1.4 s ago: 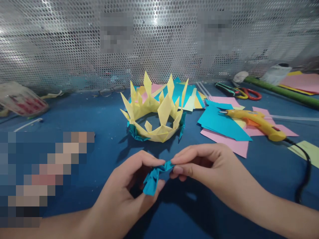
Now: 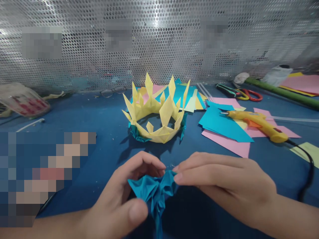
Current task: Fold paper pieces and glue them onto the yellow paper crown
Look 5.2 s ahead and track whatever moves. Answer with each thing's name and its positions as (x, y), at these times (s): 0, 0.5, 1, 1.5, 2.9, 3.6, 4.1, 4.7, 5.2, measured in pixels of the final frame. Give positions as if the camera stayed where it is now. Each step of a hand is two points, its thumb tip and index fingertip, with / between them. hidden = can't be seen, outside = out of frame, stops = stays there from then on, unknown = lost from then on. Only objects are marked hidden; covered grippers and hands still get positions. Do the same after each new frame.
folded teal paper ornament: (157, 191) (164, 191) (163, 202) (161, 199) (164, 207) (164, 161) (164, 157) (161, 153) (161, 155)
yellow hot glue gun: (257, 122) (257, 122) (257, 122) (257, 122) (257, 122) (257, 122) (257, 122) (256, 119) (248, 88)
flat teal paper sheet: (221, 122) (221, 122) (221, 122) (221, 122) (221, 122) (221, 122) (221, 122) (221, 122) (199, 99)
left hand: (158, 200)/(165, 174) (166, 187)/(162, 183) (163, 190)/(159, 193) (161, 188)/(160, 190) (166, 194)/(163, 206) (165, 168)/(164, 168) (165, 161)/(157, 170) (157, 151)/(148, 164) (157, 149)/(150, 166)
right hand: (190, 174)/(176, 189) (189, 177)/(173, 189) (178, 202)/(174, 217) (184, 201)/(173, 230) (186, 199)/(192, 238) (177, 161)/(178, 161) (171, 160)/(169, 153) (244, 111)/(267, 127) (236, 101)/(234, 107)

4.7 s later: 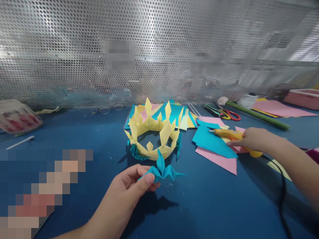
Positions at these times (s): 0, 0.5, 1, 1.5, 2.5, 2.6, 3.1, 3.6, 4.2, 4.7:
folded teal paper ornament: (162, 171) (163, 173) (165, 175) (166, 177) (165, 176) (164, 177) (164, 177) stops
yellow hot glue gun: (237, 138) (227, 114) (250, 117) (199, 124) (217, 156) (215, 158) (212, 161) (214, 161) (216, 161) (219, 159)
flat teal paper sheet: (209, 139) (192, 124) (185, 128) stops
right hand: (228, 131)/(247, 145) (221, 123)/(220, 127) (243, 119)/(252, 120) (203, 132)/(206, 127) (203, 151)/(207, 153) (203, 153)/(206, 154) (203, 152)/(204, 156) (204, 153)/(208, 157) (208, 153)/(208, 156) (210, 151)/(211, 153)

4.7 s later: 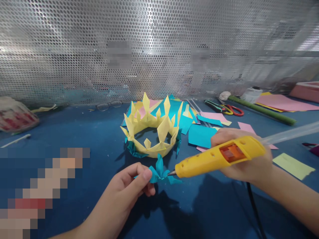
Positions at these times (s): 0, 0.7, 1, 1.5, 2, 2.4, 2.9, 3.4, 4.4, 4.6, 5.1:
yellow hot glue gun: (221, 157) (228, 142) (233, 159) (222, 159) (224, 161) (223, 157) (217, 148) (214, 142) (228, 158) (222, 151) (214, 144)
right hand: (212, 147)/(213, 149) (216, 140)/(221, 142) (211, 147)/(217, 150) (208, 149)/(210, 153) (211, 151)/(213, 155) (211, 149)/(210, 152) (210, 145)/(211, 151) (208, 143)/(213, 151) (211, 150)/(213, 153) (210, 147)/(213, 153) (209, 142)/(211, 149)

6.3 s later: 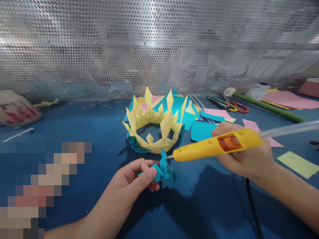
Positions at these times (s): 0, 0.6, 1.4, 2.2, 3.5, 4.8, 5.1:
folded teal paper ornament: (163, 171) (167, 175) (167, 168) (185, 183) (180, 215) (164, 204) (163, 202)
yellow paper crown: (153, 128) (153, 128) (153, 128) (153, 128) (145, 157) (147, 159) (148, 159)
yellow hot glue gun: (219, 145) (213, 141) (256, 121) (257, 124) stops
left hand: (164, 164)/(149, 183) (162, 166)/(149, 184) (160, 160)/(153, 180) (152, 159)/(161, 160) (134, 202)/(152, 194) (144, 233)/(170, 206) (149, 219)/(169, 209)
right hand: (215, 140)/(216, 144) (214, 134)/(217, 138) (252, 102)/(255, 94) (189, 153)/(187, 177) (190, 233)/(178, 237) (170, 208)/(165, 214) (170, 206)/(164, 206)

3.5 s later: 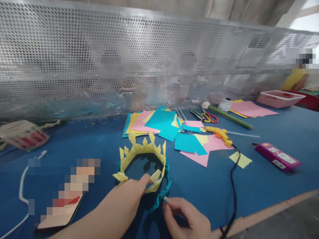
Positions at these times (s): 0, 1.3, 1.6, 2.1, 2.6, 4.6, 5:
folded teal paper ornament: (162, 195) (155, 192) (155, 192) (154, 192) (153, 192) (151, 175) (144, 170)
yellow paper crown: (143, 166) (144, 167) (144, 167) (144, 166) (145, 166) (149, 160) (147, 158)
left hand: (137, 195)/(148, 189) (144, 208)/(159, 194) (147, 201)/(158, 195) (152, 196)/(151, 203) (151, 199)/(147, 202) (154, 176)/(161, 167) (148, 165)/(151, 148)
right hand: (167, 202)/(161, 204) (158, 193)/(156, 197) (158, 192)/(155, 193) (158, 193)/(157, 203) (157, 193)/(155, 201) (155, 181)/(154, 194) unknown

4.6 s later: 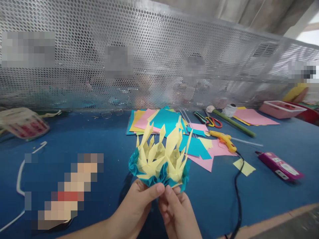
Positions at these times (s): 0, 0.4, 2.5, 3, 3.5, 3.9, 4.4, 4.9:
folded teal paper ornament: (162, 177) (156, 172) (148, 157) (149, 157) (148, 158) (146, 156) (146, 154) (150, 162)
yellow paper crown: (160, 161) (158, 159) (145, 148) (143, 149) (142, 149) (142, 149) (140, 146) (143, 151)
yellow hot glue gun: (223, 139) (223, 139) (223, 139) (223, 139) (223, 138) (226, 138) (233, 132) (232, 134)
left hand: (171, 180)/(174, 170) (163, 167)/(161, 149) (150, 163)/(148, 165) (157, 162)/(151, 166) (151, 163)/(149, 165) (147, 163)/(148, 161) (148, 161)/(148, 160) (157, 165)/(151, 170)

